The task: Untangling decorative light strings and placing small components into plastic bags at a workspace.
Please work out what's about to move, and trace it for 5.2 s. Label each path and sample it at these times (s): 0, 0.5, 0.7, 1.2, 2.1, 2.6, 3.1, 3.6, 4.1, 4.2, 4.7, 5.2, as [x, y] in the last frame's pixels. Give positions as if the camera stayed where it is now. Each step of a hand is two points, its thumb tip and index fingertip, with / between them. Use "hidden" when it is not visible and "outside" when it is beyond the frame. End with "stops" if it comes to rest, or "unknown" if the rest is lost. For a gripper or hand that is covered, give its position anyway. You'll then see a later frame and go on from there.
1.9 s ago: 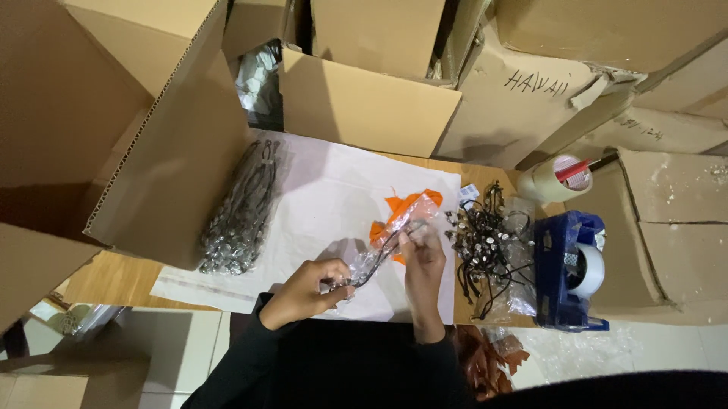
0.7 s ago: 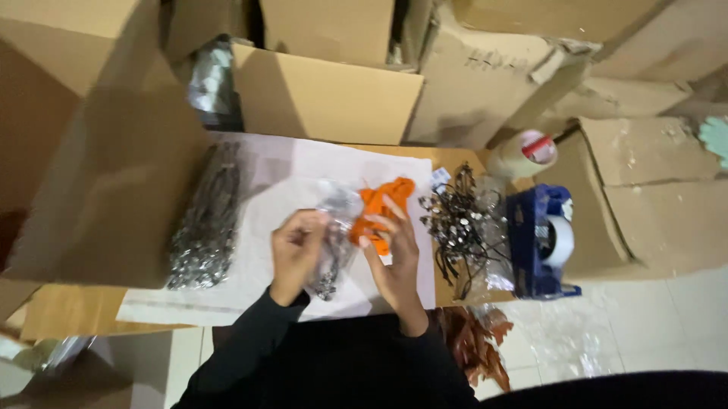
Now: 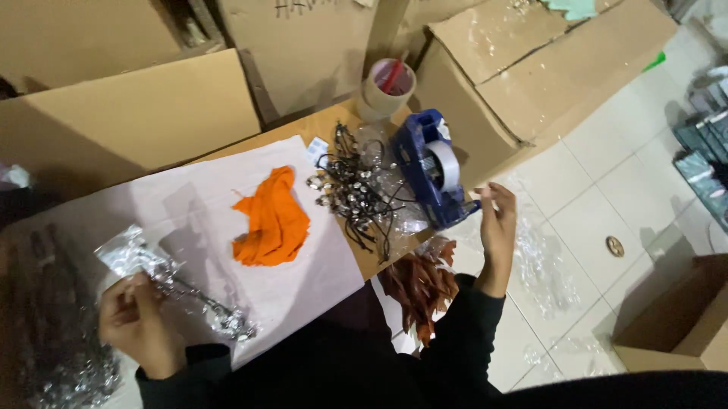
right hand: [485, 190]/[475, 191] [465, 193]/[457, 201] [470, 191]/[467, 201] [477, 187]/[473, 201] [486, 207]/[478, 225] [483, 213]/[475, 226] [480, 210]/[482, 204] [480, 210]/[471, 226] [480, 209]/[472, 228] [480, 209]/[473, 227] [481, 208]/[471, 208] [480, 208]/[473, 199]

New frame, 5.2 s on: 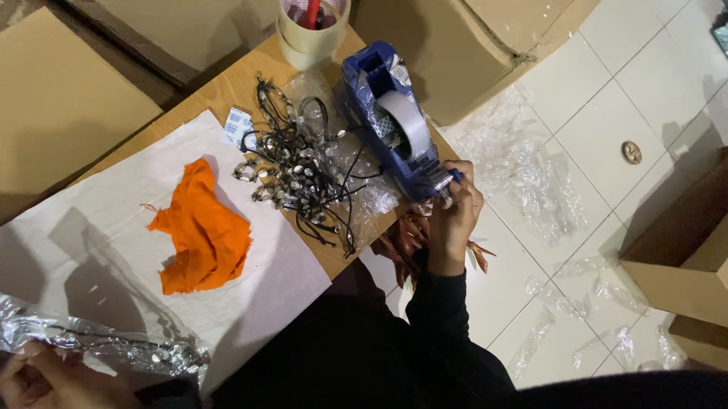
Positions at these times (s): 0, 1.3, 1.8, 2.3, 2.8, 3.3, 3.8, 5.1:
right hand: [451, 184]/[442, 173] [454, 185]/[442, 173] [453, 184]/[441, 176] [455, 185]/[440, 181] [452, 185]/[442, 177] [453, 183]/[442, 175] [454, 187]/[440, 178] [446, 191]/[446, 204]

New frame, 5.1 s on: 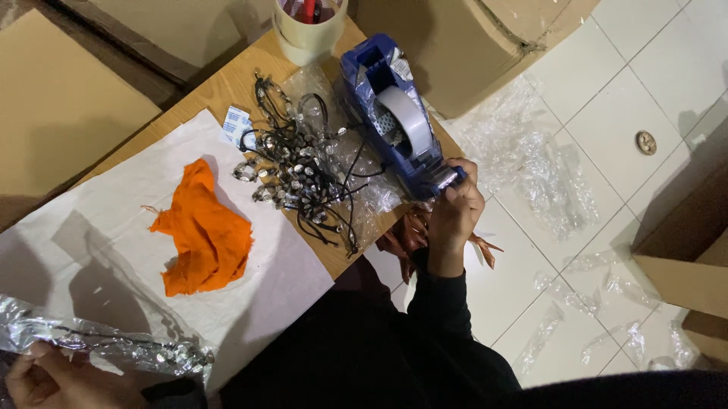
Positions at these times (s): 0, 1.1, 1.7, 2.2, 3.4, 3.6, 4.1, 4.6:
clear plastic bag with beaded cord necklace: [98, 339] [98, 338] [96, 337] [110, 331] [86, 393] [86, 399] [88, 390] [104, 375]
small piece of clear tape: hidden [445, 188] [423, 226] [176, 373] [68, 365] [73, 369] [60, 381] hidden
left hand: [36, 345]/[43, 351] [35, 345]/[45, 350] [41, 349]/[39, 357] [62, 330]/[58, 329] [25, 395]/[33, 392] [24, 405]/[33, 401] [44, 399]/[53, 395] [64, 367]/[64, 365]
right hand: [449, 190]/[449, 203] [459, 201]/[452, 210] [437, 233]/[438, 216] [174, 370]/[177, 371] [67, 369]/[82, 377] [69, 373]/[92, 383] [63, 383]/[111, 385] [71, 349]/[119, 351]

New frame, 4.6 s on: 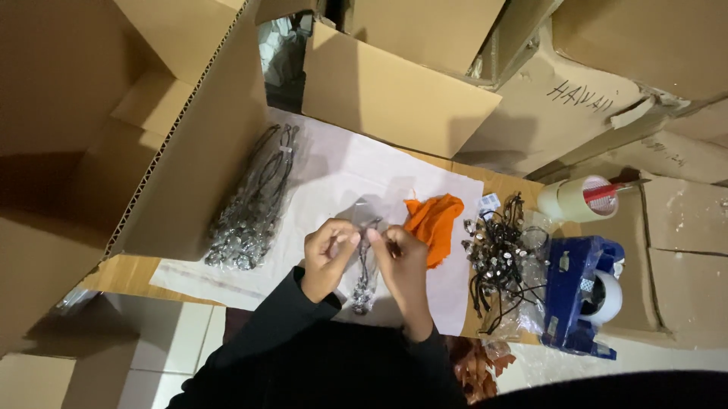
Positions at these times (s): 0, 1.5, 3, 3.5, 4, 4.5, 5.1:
clear plastic bag with beaded cord necklace: [364, 259] [311, 197] [257, 183] [263, 189] [257, 195] stops
left hand: [357, 235]/[356, 233] [295, 240]/[290, 203] [250, 227]/[254, 207] [274, 223]/[255, 199] [324, 244]/[310, 225] [371, 256]/[362, 235] [364, 263]/[360, 241]
right hand: [372, 231]/[382, 256] [387, 259]/[387, 253] [393, 276]/[396, 267] [398, 279]/[400, 269] [464, 285]/[462, 280] [519, 282]/[531, 276] [576, 283]/[565, 280]

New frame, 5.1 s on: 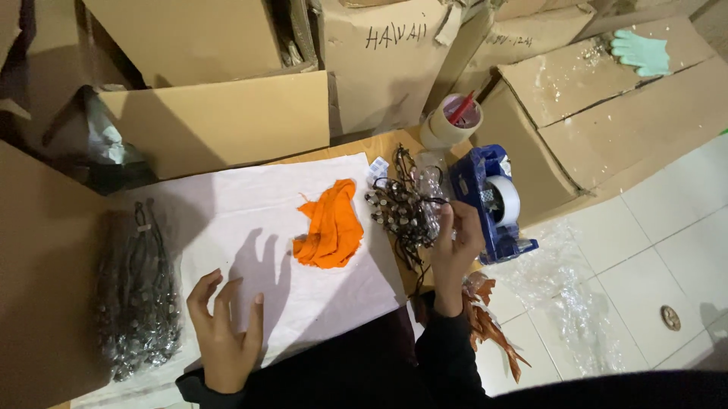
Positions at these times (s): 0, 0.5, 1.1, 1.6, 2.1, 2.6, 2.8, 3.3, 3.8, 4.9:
black cord necklace with silver beads: hidden hidden [409, 227] [360, 253] [334, 283] [334, 289] [337, 283] [338, 276] [328, 277] [306, 291]
black cord necklace with silver beads: hidden hidden [413, 225] [368, 256] [357, 273] [380, 252] [390, 247] [411, 222] hidden hidden
left hand: [257, 298]/[240, 281] [259, 300]/[245, 281] [256, 304]/[243, 286] [283, 307]/[272, 283] [327, 292]/[314, 260] [316, 287]/[321, 291] [332, 297]/[328, 283] [326, 292]/[328, 278] [298, 286]/[305, 274] [289, 300]/[284, 276]
right hand: [448, 209]/[442, 209] [460, 208]/[470, 208] [410, 224]/[412, 229] [367, 269]/[359, 263] [371, 276]/[366, 281] [419, 255]/[411, 257] [426, 251]/[423, 246] [423, 217]/[427, 213] [336, 291]/[344, 265] [322, 287]/[334, 281]

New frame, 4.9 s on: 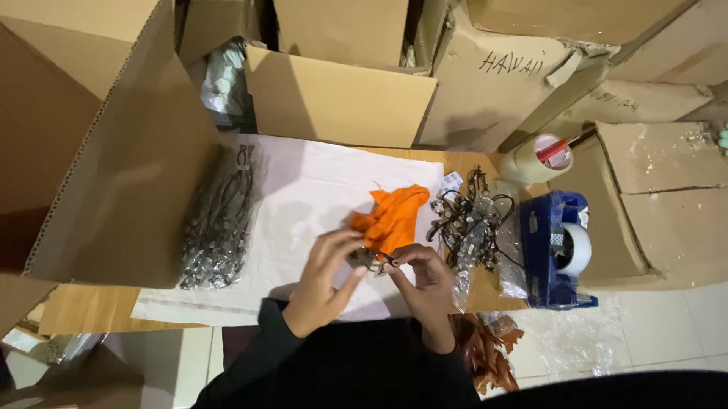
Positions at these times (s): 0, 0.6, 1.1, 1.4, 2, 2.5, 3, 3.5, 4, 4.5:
orange cloth: [391, 218] [391, 218] [391, 218] [391, 218] [391, 218] [391, 218] [391, 218] [392, 211] [516, 275] [517, 287]
black cord necklace with silver beads: [374, 262] [375, 270] [372, 274] [370, 275] [367, 271] [366, 270] [354, 254] [335, 251] [349, 247] [354, 244]
left hand: [359, 265]/[361, 242] [375, 265]/[374, 261] [372, 261]/[373, 257] [371, 257]/[374, 254] [366, 264]/[366, 256] [365, 262]/[363, 258] [310, 233]/[309, 228] [295, 227]/[291, 225] [383, 276]/[383, 252] [369, 252]/[394, 234]
right hand: [386, 265]/[400, 263] [382, 270]/[383, 263] [381, 260]/[379, 260] [380, 257]/[375, 256] [374, 264]/[372, 264] [370, 267]/[379, 262] [392, 254]/[393, 247] [393, 232]/[398, 223] [540, 287]/[548, 256] [526, 290]/[555, 287]

